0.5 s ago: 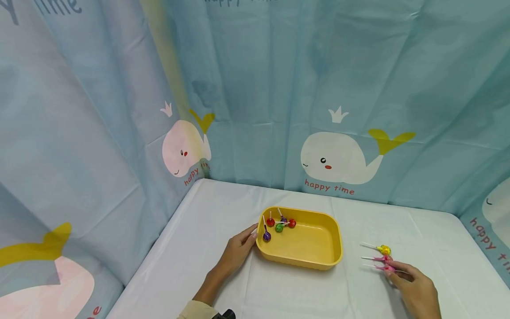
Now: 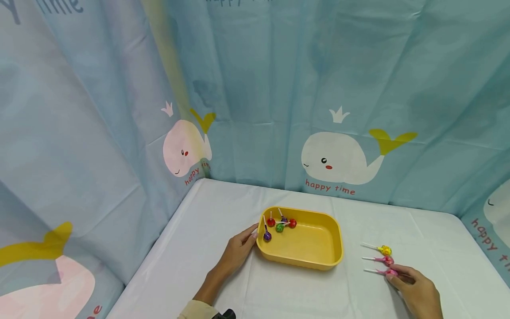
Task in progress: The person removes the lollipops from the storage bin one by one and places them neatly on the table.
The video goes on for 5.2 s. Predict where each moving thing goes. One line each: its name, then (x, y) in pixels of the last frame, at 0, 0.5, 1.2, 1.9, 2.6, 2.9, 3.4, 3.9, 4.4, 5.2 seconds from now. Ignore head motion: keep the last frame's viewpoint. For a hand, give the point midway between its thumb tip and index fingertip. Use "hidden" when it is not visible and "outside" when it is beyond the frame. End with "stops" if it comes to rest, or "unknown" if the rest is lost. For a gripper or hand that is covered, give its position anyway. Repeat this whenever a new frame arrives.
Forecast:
right hand: (389, 276) (387, 271) (378, 253) (354, 239) (332, 234) (325, 232) (312, 229) (304, 227) (298, 224) (292, 224)

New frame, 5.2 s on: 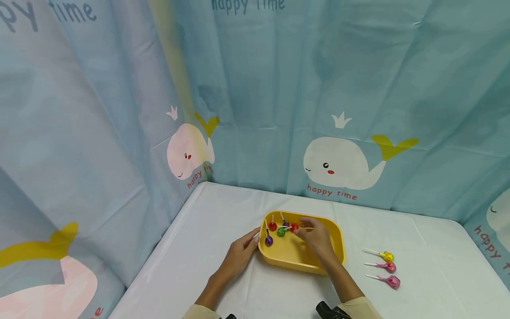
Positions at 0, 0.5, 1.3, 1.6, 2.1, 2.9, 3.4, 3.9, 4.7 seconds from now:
red lollipop: (293, 228) (294, 227) (291, 227) (291, 229) (296, 228) (308, 230) (319, 232) (331, 238) (358, 251)
right hand: (294, 228) (290, 229) (287, 232) (287, 233) (292, 232) (303, 232) (313, 233) (326, 239) (353, 251)

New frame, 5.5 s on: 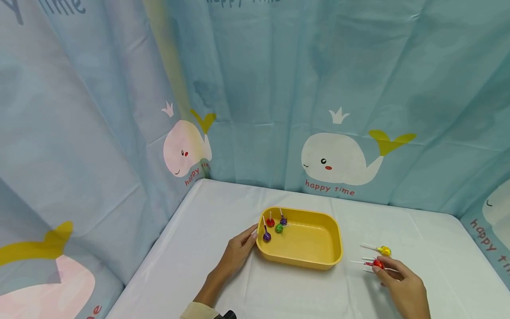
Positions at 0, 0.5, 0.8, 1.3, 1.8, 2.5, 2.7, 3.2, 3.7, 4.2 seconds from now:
red lollipop: (377, 264) (389, 276) (392, 283) (393, 286) stops
right hand: (372, 263) (386, 279) (390, 289) (392, 292) (391, 292) (391, 279) (386, 268) (367, 254) (353, 245) (337, 238)

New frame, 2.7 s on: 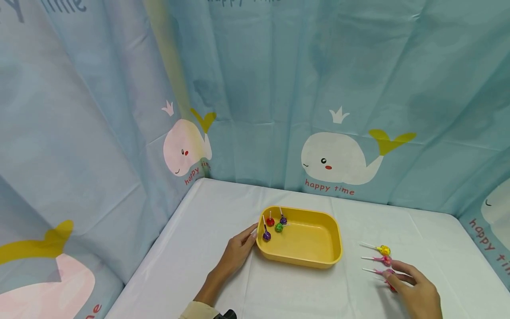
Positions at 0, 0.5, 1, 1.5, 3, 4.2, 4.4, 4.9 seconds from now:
right hand: (385, 268) (367, 253) (353, 244) (337, 238) (292, 229) (276, 229) stops

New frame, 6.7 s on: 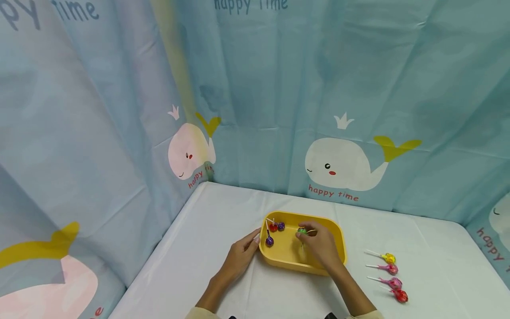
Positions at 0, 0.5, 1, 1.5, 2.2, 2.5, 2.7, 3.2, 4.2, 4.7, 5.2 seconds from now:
green lollipop: (301, 232) (312, 235) (330, 236) (350, 240) (382, 249) (396, 254) (404, 258) (419, 265) (426, 269) stops
right hand: (294, 232) (308, 234) (326, 235) (347, 239) (381, 248) (395, 254) (405, 258) (421, 270) (430, 275) (432, 273) (419, 257)

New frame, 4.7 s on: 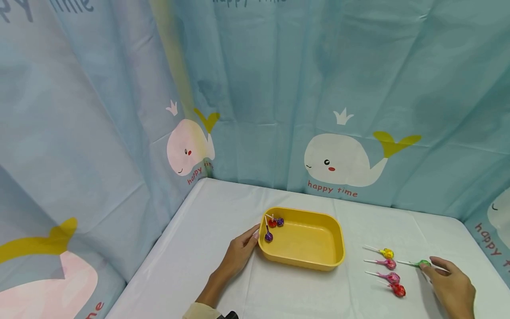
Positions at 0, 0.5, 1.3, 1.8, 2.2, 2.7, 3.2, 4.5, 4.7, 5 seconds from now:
right hand: (430, 268) (417, 252) (368, 234) (342, 228) (325, 228) (313, 229) (299, 229) (271, 232) (268, 233) (266, 234)

